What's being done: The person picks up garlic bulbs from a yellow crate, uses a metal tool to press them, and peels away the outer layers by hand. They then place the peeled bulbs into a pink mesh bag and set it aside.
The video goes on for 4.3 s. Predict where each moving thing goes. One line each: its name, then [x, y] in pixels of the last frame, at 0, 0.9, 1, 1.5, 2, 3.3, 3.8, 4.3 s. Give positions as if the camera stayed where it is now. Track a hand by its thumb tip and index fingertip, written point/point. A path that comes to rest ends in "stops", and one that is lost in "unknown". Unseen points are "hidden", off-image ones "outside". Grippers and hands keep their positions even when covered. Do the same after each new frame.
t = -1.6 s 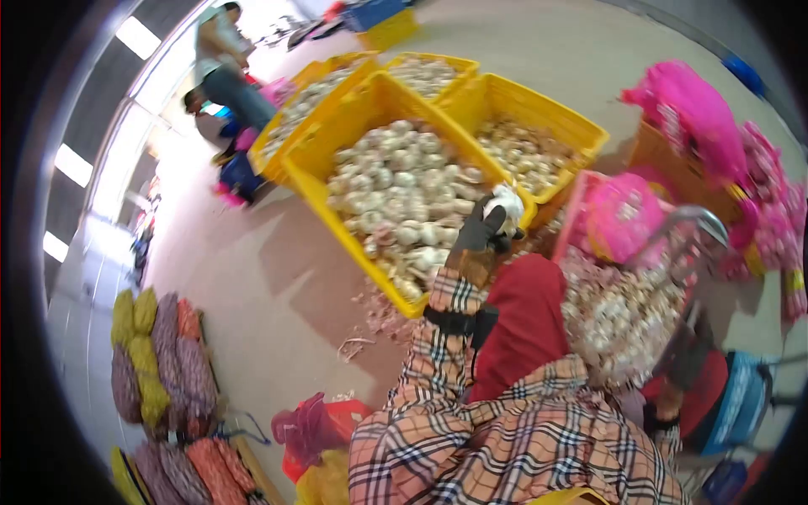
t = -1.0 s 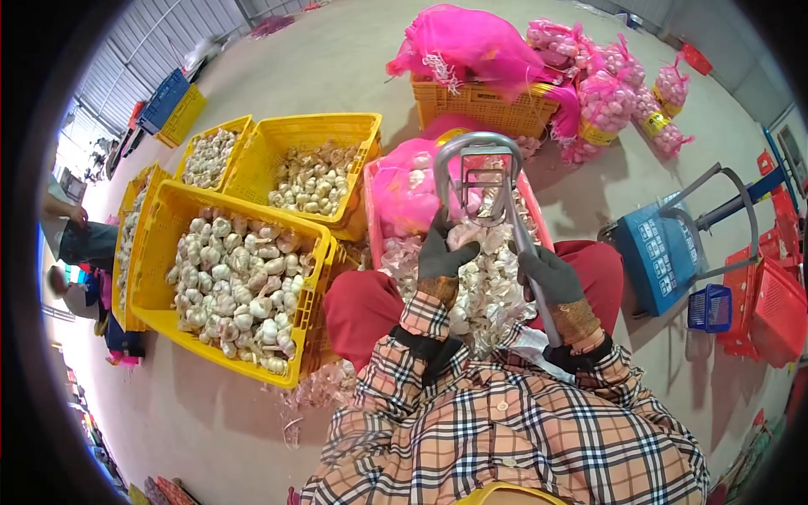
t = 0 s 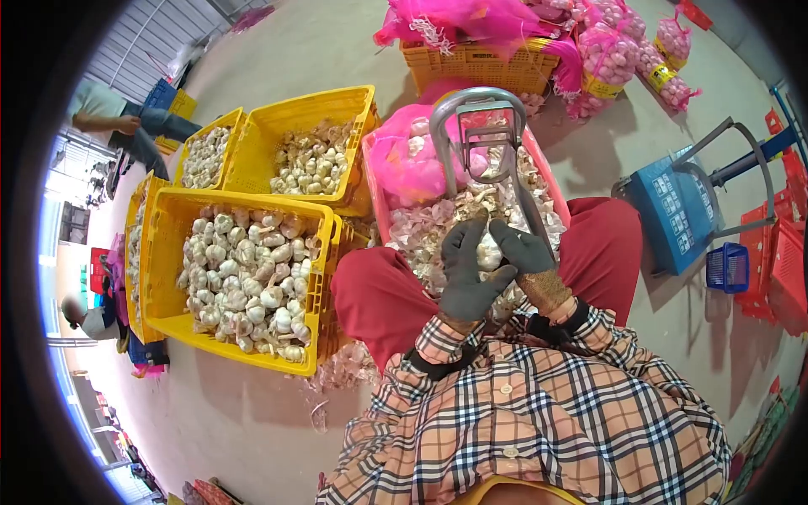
white garlic bulb: [487, 251] [453, 246] [459, 240] [483, 207] [485, 201] [348, 172] hidden hidden
metal garlic press with lever handle: [508, 170] [508, 170] [508, 170] [508, 160] [509, 151] [496, 163] [486, 156] [487, 159]
left hand: [515, 273]/[478, 217] [436, 254]/[445, 217] [445, 248]/[450, 208] [480, 215]/[482, 193] [468, 199]/[479, 191] [364, 172]/[351, 153] [410, 143]/[410, 132] [297, 202]/[291, 199]
right hand: [496, 236]/[491, 240] [530, 227]/[538, 201] [536, 217]/[553, 198] [527, 243]/[535, 250] [535, 251]/[545, 264] [503, 244]/[503, 234] [507, 247]/[501, 238] [506, 249]/[500, 240]

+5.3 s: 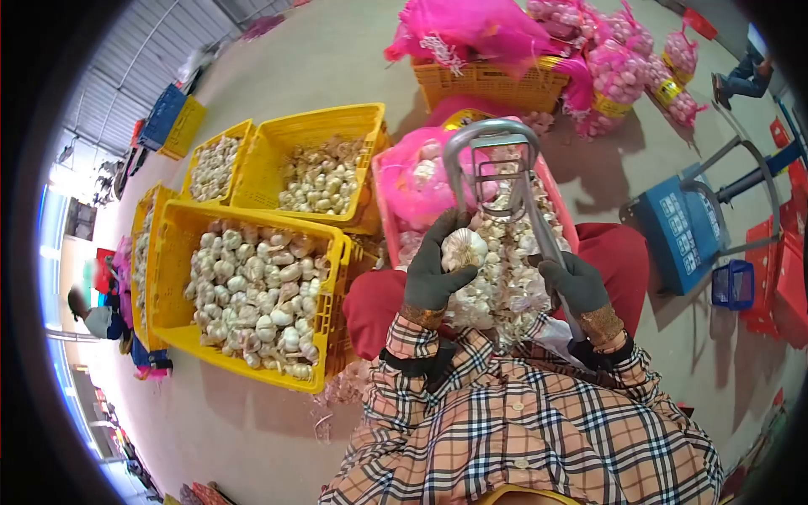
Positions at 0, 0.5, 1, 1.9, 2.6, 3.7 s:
pinkish white garlic bulb: [463, 250] [475, 246] [484, 237] [469, 242] [500, 233] [506, 233]
left hand: [476, 269]/[453, 216] [451, 238]/[491, 235] [466, 230]/[493, 238] [474, 243]/[449, 224] [500, 239]/[499, 224] [500, 243]/[500, 217]
right hand: [543, 263]/[541, 266] [546, 261]/[537, 272] [555, 259]/[538, 269] [534, 262]/[532, 268] [543, 268]/[541, 284] [532, 264]/[537, 259]

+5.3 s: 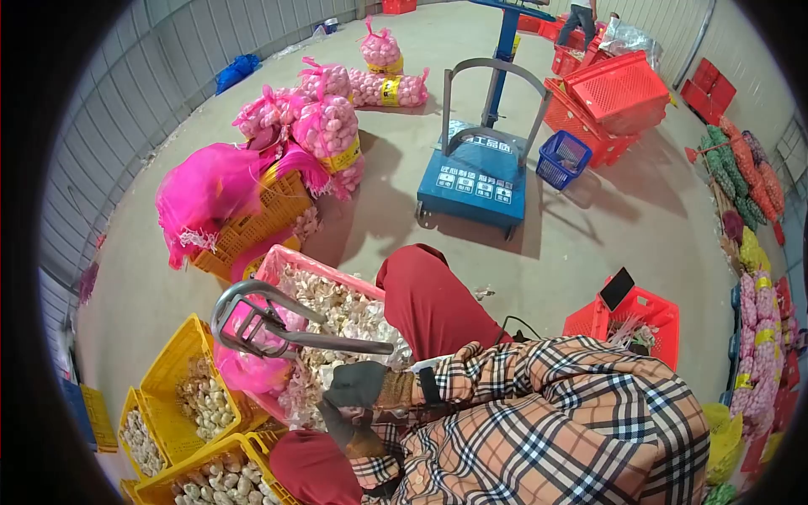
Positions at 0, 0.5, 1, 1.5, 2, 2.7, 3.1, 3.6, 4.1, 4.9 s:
pinkish white garlic bulb: [331, 381] [325, 401] [332, 400] [341, 398] [355, 401] [367, 397] [363, 393] [364, 392] [354, 382] [233, 348]
left hand: [322, 404]/[333, 394] [330, 370]/[345, 361] [398, 258]/[418, 252] [299, 374]/[314, 363] [306, 415]/[322, 391] [315, 400]/[328, 396] [317, 395]/[345, 394] [332, 394]/[334, 394] [256, 388]/[254, 391] [207, 360]/[214, 360]
right hand: [334, 403]/[328, 392] [335, 412]/[313, 386] [336, 401]/[327, 388] [325, 358]/[323, 368] [342, 390]/[336, 393] [352, 422]/[328, 396] [341, 411]/[336, 396] [344, 419]/[330, 394] [326, 419]/[301, 386] [172, 340]/[158, 330]

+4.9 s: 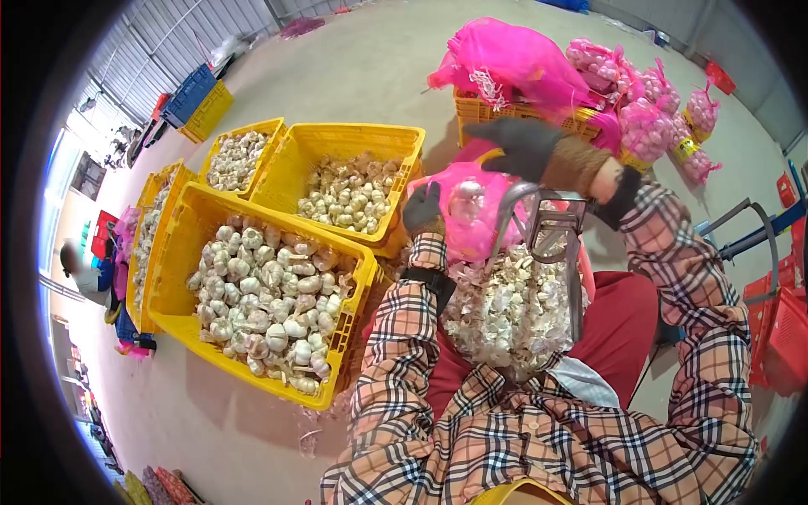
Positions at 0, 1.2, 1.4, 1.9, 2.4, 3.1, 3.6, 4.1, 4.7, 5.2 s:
open pink mesh bag of garlic: [467, 211] [492, 172] [476, 173] [479, 203] [463, 175] [462, 194] [484, 194] [460, 197] [462, 198] [457, 202]
left hand: [434, 182]/[433, 187] [427, 158]/[425, 165] [405, 167]/[410, 171] [455, 195]/[420, 181] [405, 165]/[410, 164] [411, 183]/[380, 163] [463, 174]/[460, 168] [412, 163]/[410, 166] [476, 242]/[473, 234] [471, 230]/[472, 224]
right hand: [489, 150]/[477, 125] [534, 126]/[529, 123] [524, 120]/[517, 121] [514, 198]/[519, 166] [510, 154]/[502, 149] [510, 175]/[512, 166] [518, 138]/[505, 148] [471, 193]/[461, 182] [518, 202]/[511, 195] [492, 200]/[494, 193]

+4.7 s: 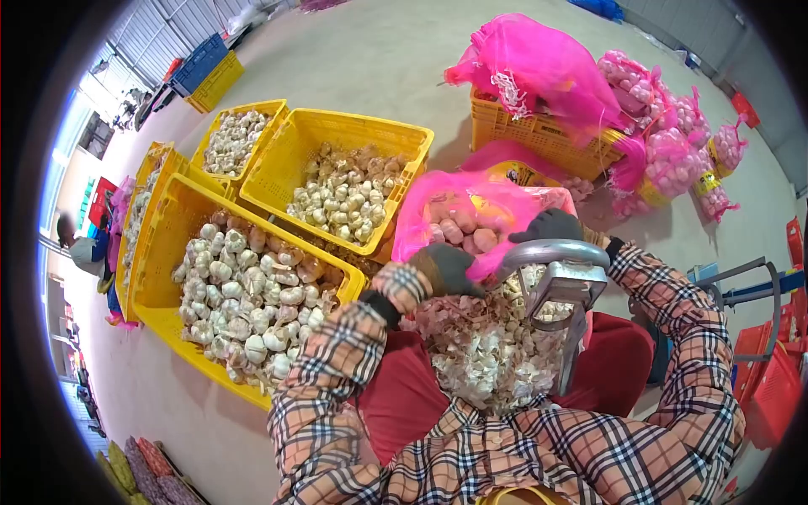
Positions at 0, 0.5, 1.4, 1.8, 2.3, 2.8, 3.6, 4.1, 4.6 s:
large white garlic bulb: hidden hidden hidden hidden hidden hidden [460, 383] [506, 344] [534, 342]
metal garlic press with lever handle: [574, 309] [574, 309] [574, 309] [574, 309] [574, 309] [574, 309] [573, 327] [569, 308] [573, 304]
left hand: [476, 285]/[475, 274] [473, 271]/[475, 263] [435, 179]/[430, 177] [479, 226]/[463, 220] [259, 256]/[254, 243] [257, 280]/[245, 265] [431, 389]/[464, 357] [499, 356]/[508, 331] [534, 354]/[534, 332]
right hand: [531, 246]/[524, 235] [501, 237]/[505, 226] [534, 200]/[522, 193] [562, 207]/[552, 195] [627, 292]/[622, 281] [640, 381]/[629, 372] [546, 376]/[546, 365] [561, 384]/[560, 379] [566, 391]/[565, 386]

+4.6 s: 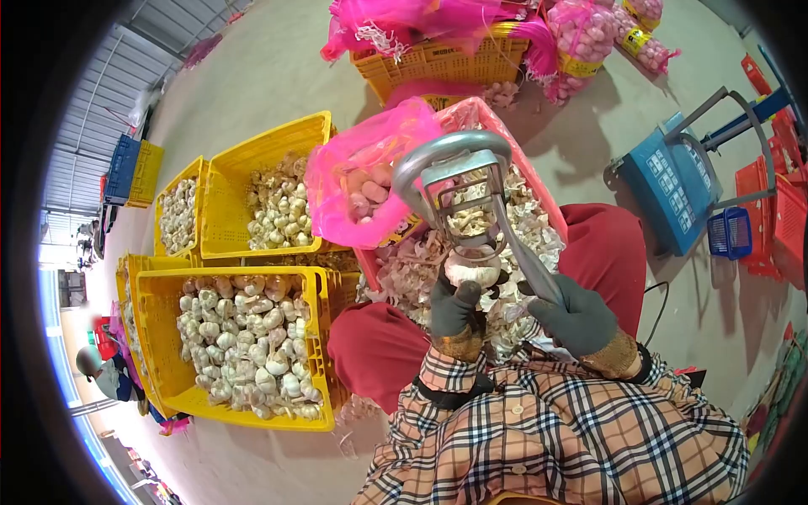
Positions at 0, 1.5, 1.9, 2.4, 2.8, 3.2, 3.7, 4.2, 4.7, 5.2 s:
large white garlic bulb: [472, 265] [472, 266] [472, 256] [500, 324] [473, 327] [468, 327] [478, 334] [490, 304] [476, 308] [461, 313]
left hand: [472, 279]/[473, 254] [468, 278]/[472, 255] [463, 272]/[474, 248] [516, 350]/[482, 296] [472, 323]/[465, 295] [430, 302]/[450, 299] [430, 289]/[432, 271] [508, 333]/[501, 321] [481, 328]/[460, 280] [457, 318]/[445, 290]
right hand: [534, 307]/[539, 299] [526, 309]/[535, 291] [514, 279]/[519, 263] [504, 338]/[502, 310] [493, 328]/[486, 309] [485, 353]/[481, 326] [497, 316]/[472, 320] [509, 310]/[492, 287] [492, 305]/[473, 282] [484, 320]/[493, 304]

